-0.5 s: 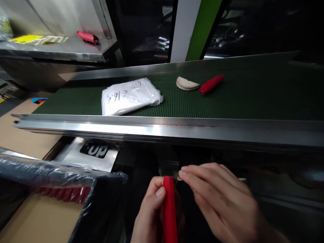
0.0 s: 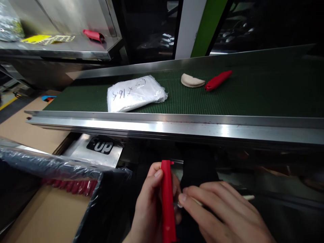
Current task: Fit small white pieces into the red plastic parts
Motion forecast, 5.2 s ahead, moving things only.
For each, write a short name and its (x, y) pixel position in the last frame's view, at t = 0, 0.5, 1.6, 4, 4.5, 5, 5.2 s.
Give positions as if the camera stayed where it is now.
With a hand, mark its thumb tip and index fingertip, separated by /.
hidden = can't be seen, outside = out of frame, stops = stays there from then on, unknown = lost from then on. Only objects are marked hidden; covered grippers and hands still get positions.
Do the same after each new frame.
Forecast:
red plastic handle shell: (168, 201) (162, 199) (169, 212) hidden hidden (187, 99) (187, 99)
red plastic handle shell: (219, 80) (219, 80) (219, 80) (219, 76) (245, 49) (191, 152) (165, 201)
thin white-handled craft knife: (196, 202) hidden (205, 183) hidden hidden (200, 163) (184, 172)
left hand: (161, 169)/(167, 179) (166, 167)/(167, 171) (178, 199)/(188, 190) (218, 83)/(212, 74) (261, 43)/(262, 31) unknown

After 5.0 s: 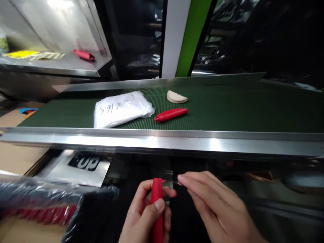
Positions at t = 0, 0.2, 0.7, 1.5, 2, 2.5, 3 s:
red plastic handle shell: (172, 177) (145, 229) (142, 235) (146, 234) (130, 235) (123, 229) (131, 240)
thin white-handled craft knife: (181, 183) (166, 192) (162, 197) (163, 198) (167, 234) (173, 231) (173, 208)
right hand: (200, 193)/(182, 183) (184, 200)/(166, 191) (179, 204)/(160, 193) (178, 206)/(160, 195) (171, 241)/(151, 240) (178, 242)/(156, 236) (192, 219)/(169, 212)

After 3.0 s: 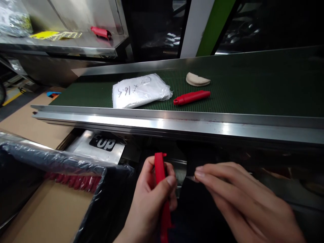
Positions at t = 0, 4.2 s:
red plastic handle shell: (163, 197) (160, 178)
thin white-handled craft knife: (197, 180) (211, 178)
left hand: (176, 173)/(169, 169) (150, 150)/(159, 142)
right hand: (217, 191)/(195, 181) (230, 188)/(211, 177)

